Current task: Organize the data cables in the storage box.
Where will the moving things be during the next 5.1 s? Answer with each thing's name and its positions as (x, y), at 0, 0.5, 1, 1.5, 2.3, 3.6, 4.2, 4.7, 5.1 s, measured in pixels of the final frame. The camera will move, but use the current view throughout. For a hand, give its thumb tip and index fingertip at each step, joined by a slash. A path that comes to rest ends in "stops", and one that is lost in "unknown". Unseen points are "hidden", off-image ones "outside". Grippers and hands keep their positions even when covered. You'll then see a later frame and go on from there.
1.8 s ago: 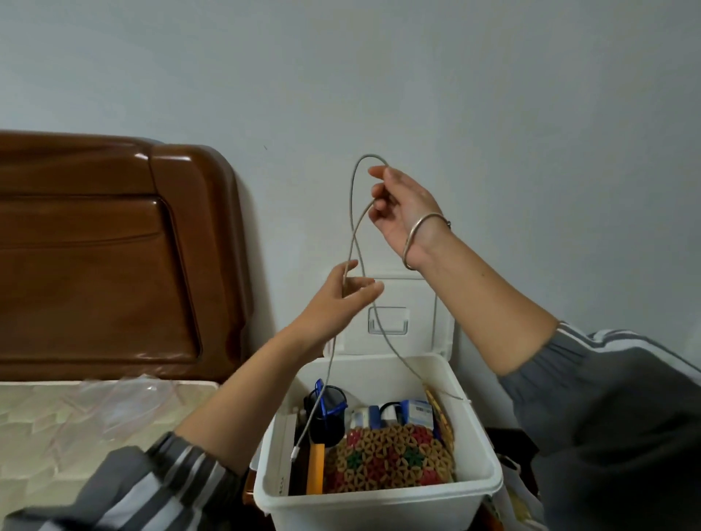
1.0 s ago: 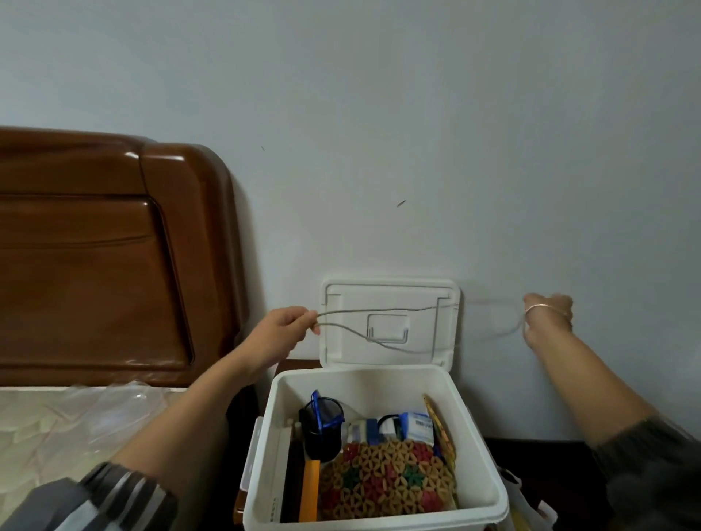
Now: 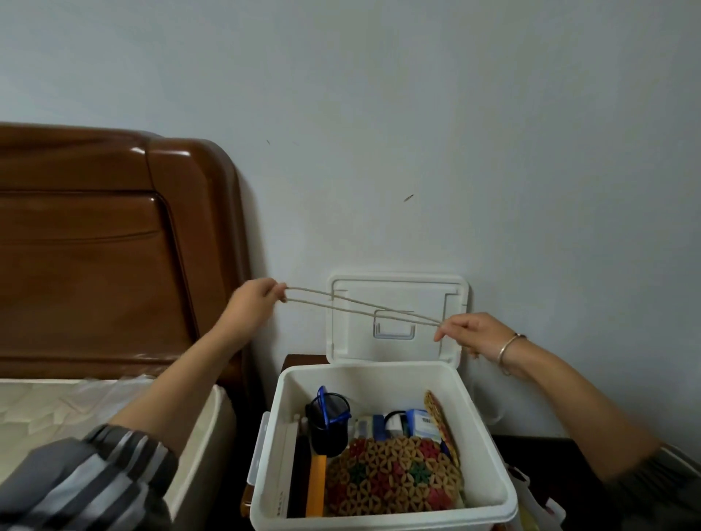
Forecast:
white data cable: (372, 310) (379, 303) (377, 315) (391, 343) (378, 409) (363, 393) (358, 385) (362, 417) (353, 415)
left hand: (283, 282)/(282, 305) (306, 325)/(312, 330) (352, 340)/(358, 347) (337, 358)/(350, 376) (378, 382)/(381, 361) (338, 368)/(341, 392) (370, 400)/(363, 405) (348, 427)/(353, 417) (359, 423)/(353, 421)
right hand: (440, 325)/(433, 341) (402, 318)/(398, 320) (385, 324)/(378, 331) (444, 313)/(445, 315) (386, 311)/(408, 319) (355, 391)/(359, 400) (364, 377)/(357, 380) (351, 383)/(361, 416) (347, 396)/(357, 405)

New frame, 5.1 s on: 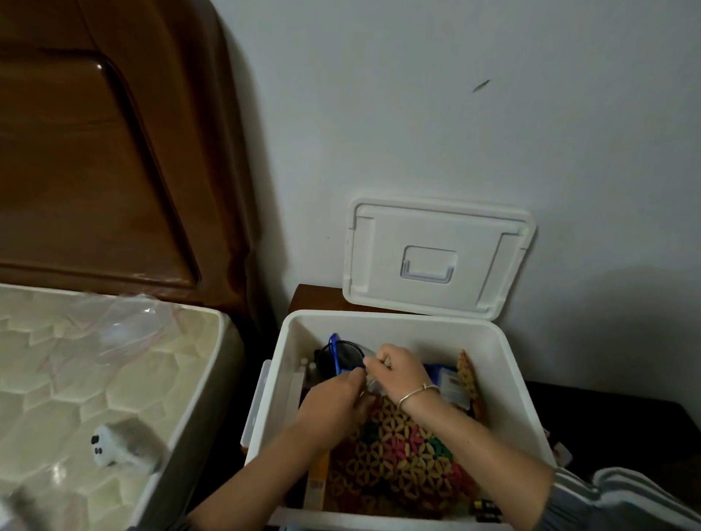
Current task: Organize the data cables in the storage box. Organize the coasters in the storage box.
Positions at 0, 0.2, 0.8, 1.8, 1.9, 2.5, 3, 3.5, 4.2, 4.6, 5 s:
white data cable: (370, 381) (363, 349) (347, 353) (348, 363) stops
small flower-pattern bamboo coaster: (471, 383) (471, 383) (471, 383) (471, 383) (471, 383) (465, 389) (398, 366) (326, 390) (325, 389) (331, 397) hidden
large flower-pattern bamboo coaster: (427, 458) (427, 458) (427, 458) (427, 458) (427, 458) (427, 458) (427, 458) (430, 451) (442, 449) (459, 384) (392, 425)
left hand: (376, 391)/(369, 387) (347, 371)/(339, 346) (335, 377)/(326, 343) (338, 375)/(331, 344) (348, 377)/(345, 348) (472, 378)/(457, 386) (390, 364)/(397, 359) (307, 401)/(311, 387) (306, 396)/(311, 383) (312, 388)/(325, 381) (324, 394)/(354, 394)
right hand: (365, 356)/(377, 370) (377, 322)/(386, 336) (351, 350)/(358, 344) (496, 358)/(495, 354) (513, 381)/(518, 366) (503, 407)/(516, 362) (503, 403)/(517, 360) (429, 448)/(419, 387) (439, 437)/(442, 403) (472, 387)/(482, 358) (415, 405)/(414, 381)

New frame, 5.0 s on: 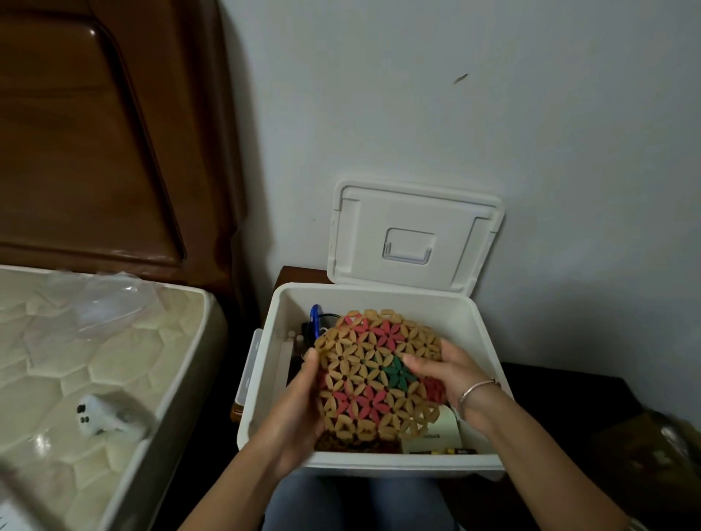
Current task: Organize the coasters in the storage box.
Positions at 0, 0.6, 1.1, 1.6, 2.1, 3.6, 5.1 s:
large flower-pattern bamboo coaster: (380, 374) (305, 357) (274, 347) (267, 349) (267, 349) (269, 349) (309, 365)
small flower-pattern bamboo coaster: (354, 399) (354, 399) (355, 405) (372, 382) (383, 439) (380, 359) hidden
small flower-pattern bamboo coaster: hidden hidden (350, 434) (350, 434) (350, 434) (378, 368) hidden
left hand: (318, 350)/(344, 353) (297, 368)/(301, 350) (272, 357)/(271, 333) (266, 355)/(263, 333) (265, 356)/(264, 334) (272, 353)/(267, 334) (294, 367)/(307, 356)
right hand: (400, 358)/(399, 339) (376, 318)/(365, 320) (362, 389)/(367, 357) (381, 389)/(387, 381) (373, 424)/(359, 412) (396, 363)/(401, 352) (414, 345)/(405, 335)

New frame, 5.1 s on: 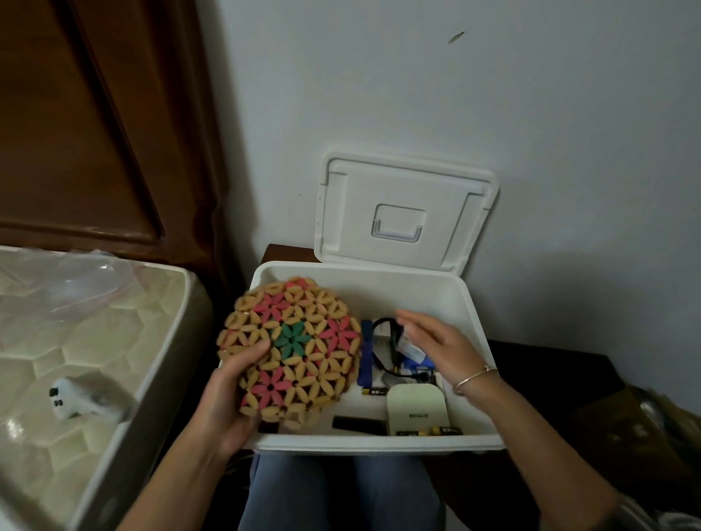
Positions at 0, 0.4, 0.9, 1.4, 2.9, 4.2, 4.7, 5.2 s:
large flower-pattern bamboo coaster: (290, 347) (259, 337) (253, 337) (254, 337) (262, 340) stops
pale green square case: (417, 409) (415, 409) (416, 406) (370, 375) (405, 333) (400, 338) stops
black comb: (361, 426) (361, 426) (361, 426) (361, 426) (361, 426) (361, 426) (350, 389) (342, 385)
left hand: (273, 349)/(288, 337) (241, 343)/(261, 328) (233, 343)/(252, 325) (233, 344)/(252, 326) (245, 346)/(259, 330) stops
right hand: (400, 325)/(391, 315) (412, 418)/(403, 380) (416, 402)/(406, 376) (381, 366)/(383, 365) (424, 328)/(420, 336) (425, 437)/(427, 425) (394, 418)/(381, 408) (405, 416)/(405, 418)

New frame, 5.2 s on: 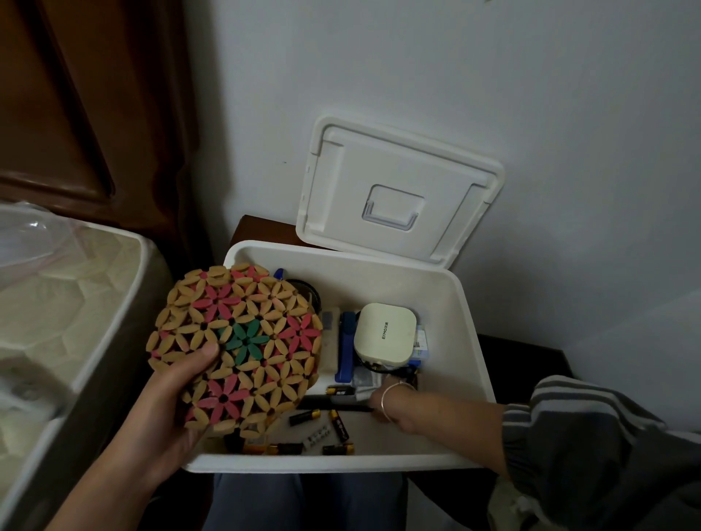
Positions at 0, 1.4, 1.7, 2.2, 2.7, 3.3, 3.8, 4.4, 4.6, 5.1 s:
large flower-pattern bamboo coaster: (237, 347) (231, 343) (228, 340) (230, 342) (229, 340) (230, 342) (302, 347) (460, 354) (486, 350) (494, 367)
black comb: (337, 404) (337, 404) (337, 404) (300, 403) (309, 398) (309, 396) (357, 401) stops
black and gold battery: (303, 417) (303, 417) (303, 417) (305, 417) (285, 425) (285, 425) hidden hidden hidden hidden
left hand: (212, 353)/(230, 329) (207, 352)/(228, 333) (205, 350)/(227, 330) (208, 349)/(230, 329) (205, 349)/(226, 327) (206, 350)/(228, 332) (291, 344)/(291, 325) (438, 339)/(409, 301) (419, 435)/(399, 374) (368, 452)/(377, 424)
right hand: (385, 417)/(384, 419) (418, 385)/(405, 379) (423, 390)/(413, 384) (301, 408)/(305, 396) (334, 422)/(336, 396) (322, 399)/(326, 377) (429, 342)/(430, 335) (475, 369)/(448, 338) (505, 367)/(473, 344) (516, 388)/(488, 359)

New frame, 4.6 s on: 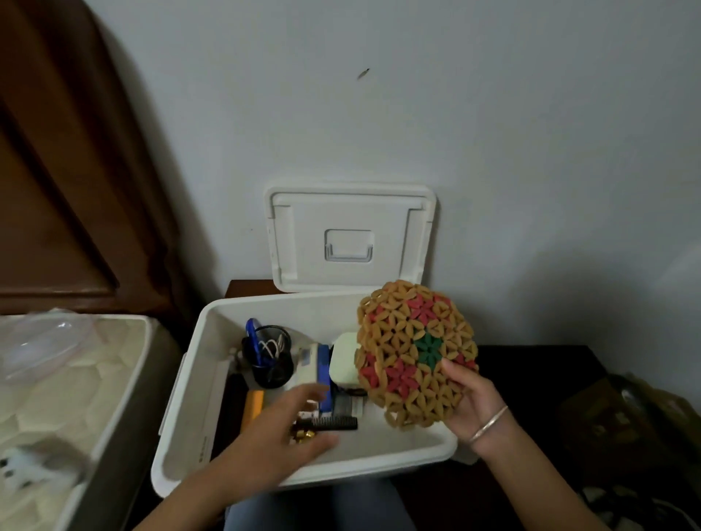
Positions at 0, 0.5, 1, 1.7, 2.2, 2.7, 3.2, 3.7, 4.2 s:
large flower-pattern bamboo coaster: (417, 353) (421, 365) (432, 365) (405, 375) (365, 381) (316, 382) (330, 386) (334, 378) (331, 376)
white plastic storage box: (303, 392) (305, 391) (298, 344) (293, 310) (291, 304) stops
left hand: (339, 434)/(332, 387) (321, 465)/(333, 440) (304, 383)/(310, 371) (300, 345)/(305, 338) (293, 327)/(294, 308) (302, 404)/(290, 360) (316, 403)/(308, 376) (322, 390)/(310, 362) (334, 356)/(299, 359)
right hand: (430, 364)/(410, 350) (438, 380)/(420, 360) (450, 380)/(431, 356) (419, 387)/(409, 366) (384, 392)/(381, 354) (329, 398)/(337, 356) (345, 398)/(360, 367) (347, 392)/(362, 363) (344, 392)/(358, 359)

